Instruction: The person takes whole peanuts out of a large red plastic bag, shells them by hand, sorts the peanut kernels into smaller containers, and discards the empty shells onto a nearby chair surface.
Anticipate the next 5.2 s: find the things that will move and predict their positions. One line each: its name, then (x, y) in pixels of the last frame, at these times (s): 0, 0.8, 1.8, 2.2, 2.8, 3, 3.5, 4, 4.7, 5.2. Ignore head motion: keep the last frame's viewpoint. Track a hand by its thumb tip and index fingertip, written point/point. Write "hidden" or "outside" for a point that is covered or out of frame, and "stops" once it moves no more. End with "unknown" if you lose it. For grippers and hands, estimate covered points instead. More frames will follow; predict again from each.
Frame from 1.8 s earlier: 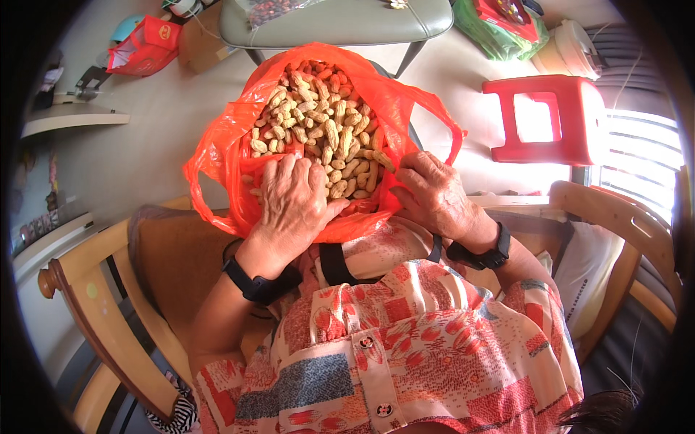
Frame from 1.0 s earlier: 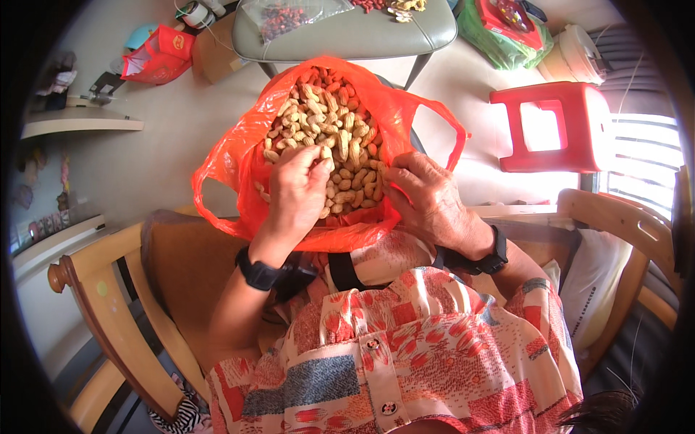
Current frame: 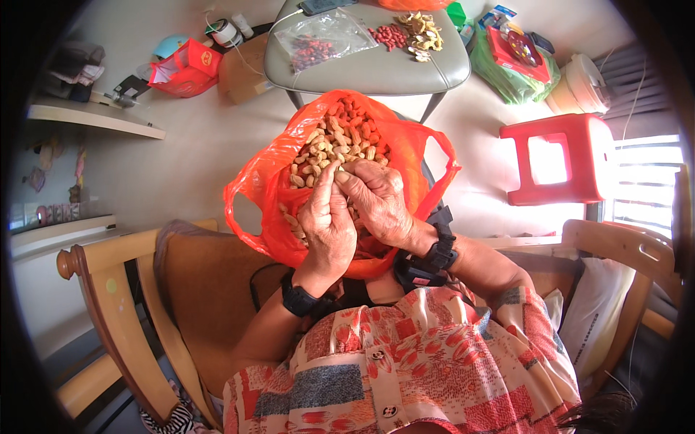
peanut pod: (340, 169) (324, 166) (321, 179) (306, 181) (310, 177) (319, 185) (327, 191) (318, 189) (325, 189) (309, 185)
left hand: (337, 190)/(339, 162) (323, 176)/(322, 162) (310, 178)/(321, 171) (288, 176)/(315, 184) (292, 175)/(314, 173) (302, 177)/(321, 192) (328, 194)/(324, 188) (315, 194)/(314, 191) (320, 190)/(317, 187) (317, 194)/(312, 181)
right hand: (339, 187)/(340, 185) (323, 170)/(335, 183) (327, 165)/(330, 175) (340, 157)/(331, 156) (319, 210)/(311, 179) (332, 167)/(323, 169) (336, 168)/(334, 190) (328, 179)/(327, 195) (337, 165)/(325, 187) (334, 163)/(321, 181)

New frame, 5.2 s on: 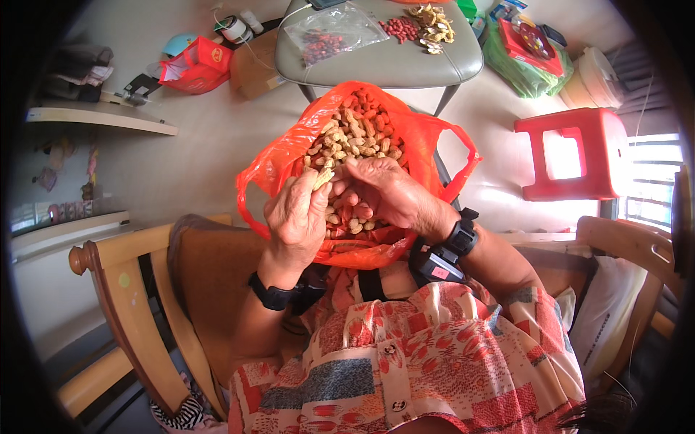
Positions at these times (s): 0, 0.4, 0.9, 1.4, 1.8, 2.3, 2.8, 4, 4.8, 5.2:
peanut pod: (323, 178) (331, 178) (312, 148) (298, 124) (333, 136) (348, 151) (309, 148) (352, 152) hidden hidden
left hand: (330, 187)/(326, 174) (322, 191)/(322, 176) (325, 175)/(328, 171) (285, 138)/(281, 123) (341, 138)/(349, 139) (349, 160)/(349, 156) (304, 156)/(315, 165) (340, 155)/(346, 167) (404, 177)/(381, 130) (297, 201)/(286, 182)
right hand: (348, 156)/(334, 174) (339, 181)/(332, 179) (342, 163)/(338, 156) (316, 132)/(315, 142) (365, 132)/(356, 140) (357, 141)/(350, 156) (371, 131)/(346, 141) (360, 167)/(331, 128) (370, 96)/(371, 118) (434, 4)/(431, 4)

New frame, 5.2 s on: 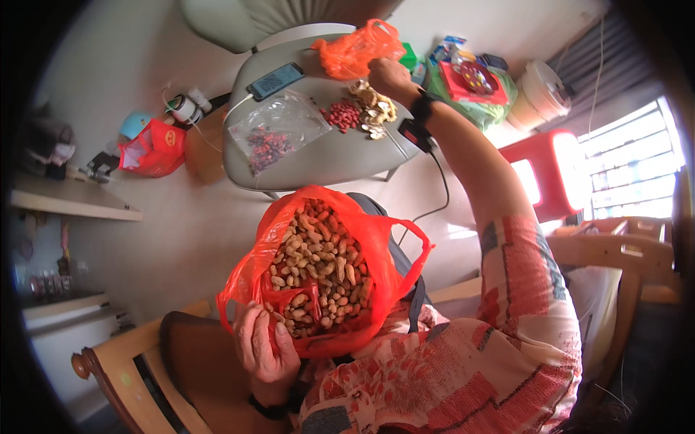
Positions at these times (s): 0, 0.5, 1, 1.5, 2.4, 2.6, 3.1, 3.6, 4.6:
large red plastic bag of peanuts: (319, 271) (326, 271) (307, 272) (320, 274) (315, 279) (314, 276) (313, 288) (316, 281) (317, 274)
left hand: (276, 325)/(263, 311) (312, 329)/(308, 316) (334, 363)/(337, 354) (338, 359)/(333, 352) (292, 326)/(293, 312) (290, 320)/(289, 309) (318, 322)/(305, 317) (303, 327)/(297, 320) (353, 322)/(359, 308)
right hand: (373, 73)/(370, 72) (313, 72)/(314, 66) (357, 328)/(355, 325) (385, 328)/(381, 323) (355, 296)/(331, 280) (339, 307)/(326, 296) (318, 318)/(317, 320) (383, 328)/(370, 321) (382, 336)/(381, 333)

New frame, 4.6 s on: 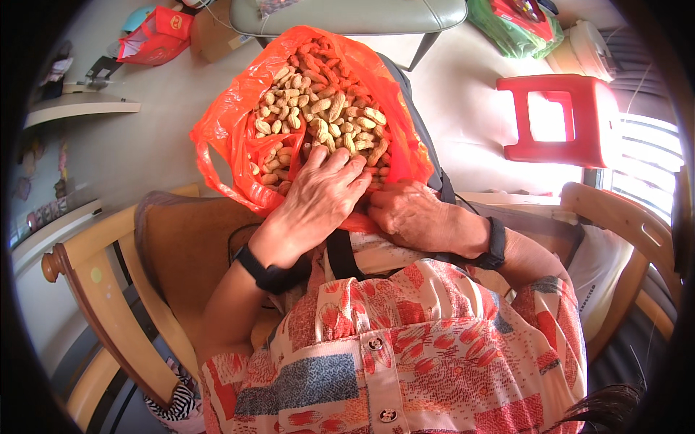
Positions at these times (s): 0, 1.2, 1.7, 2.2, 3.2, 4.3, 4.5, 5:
peanut pod: hidden hidden hidden hidden (327, 157) (313, 146) (306, 141) (315, 137)
left hand: (353, 191)/(363, 174) (283, 179)/(275, 154) (331, 232)/(339, 208) (335, 163)/(331, 157) (326, 166)/(329, 151) (319, 157)/(322, 160) (295, 145)/(306, 151) (305, 146)/(310, 142)
right hand: (385, 221)/(385, 217) (388, 228)/(378, 217) (389, 225)/(388, 216) (387, 221)/(380, 208) (339, 172)/(324, 170) (318, 144)/(317, 149) (319, 141)/(312, 152) (328, 128)/(309, 140)

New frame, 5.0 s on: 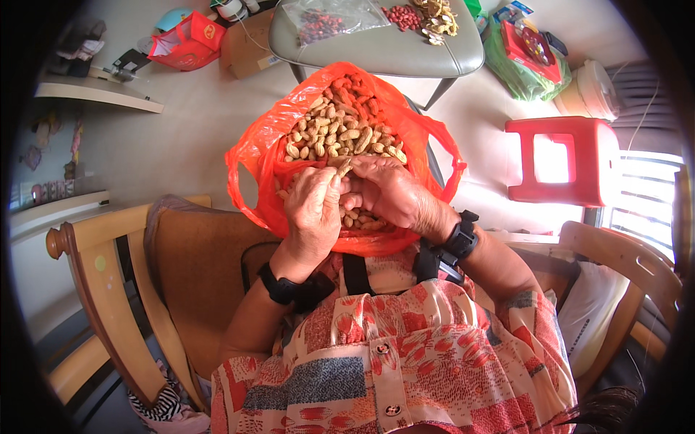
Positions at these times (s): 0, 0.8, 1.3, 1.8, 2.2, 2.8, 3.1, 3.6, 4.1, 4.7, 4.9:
peanut pod: hidden hidden hidden hidden hidden hidden hidden hidden (389, 186) (359, 164) (352, 163)
left hand: (335, 176)/(339, 172) (290, 183)/(284, 171) (337, 213)/(340, 201) (360, 220)/(370, 204) (380, 206)/(385, 194) (317, 189)/(312, 177) (310, 168)/(304, 146) (391, 195)/(388, 194) (384, 193)/(388, 184) (361, 172)/(362, 178) (359, 172)/(360, 180)
right hand: (355, 161)/(337, 170) (412, 21)/(406, 24) (422, 31)/(414, 26) (417, 230)/(401, 213) (423, 236)/(420, 228) (424, 247)/(425, 239) (428, 256)/(427, 245) (414, 246)/(411, 235) (398, 185)/(394, 186) (372, 165)/(367, 176) (362, 161)/(360, 171)

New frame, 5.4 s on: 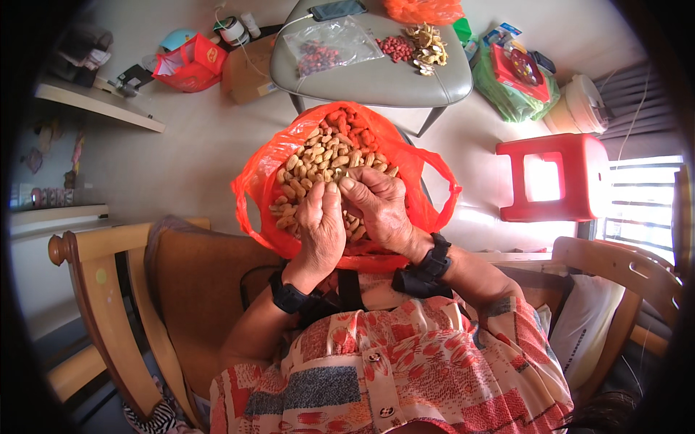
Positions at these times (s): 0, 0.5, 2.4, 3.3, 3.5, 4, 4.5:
large red plastic bag of peanuts: (337, 182) (337, 182) (334, 184) (353, 173) stops
left hand: (330, 186)/(334, 200) (322, 178)/(334, 196) (278, 207)/(276, 202) (351, 188)/(358, 188) (332, 215)/(332, 218) (415, 234)/(419, 223) (478, 177)/(469, 191)
right hand: (343, 183)/(338, 190) (346, 182)/(333, 185) (396, 57)/(395, 53) (463, 75)/(457, 74) (453, 68)/(455, 68) (433, 49)/(430, 51) (424, 59)/(419, 58)

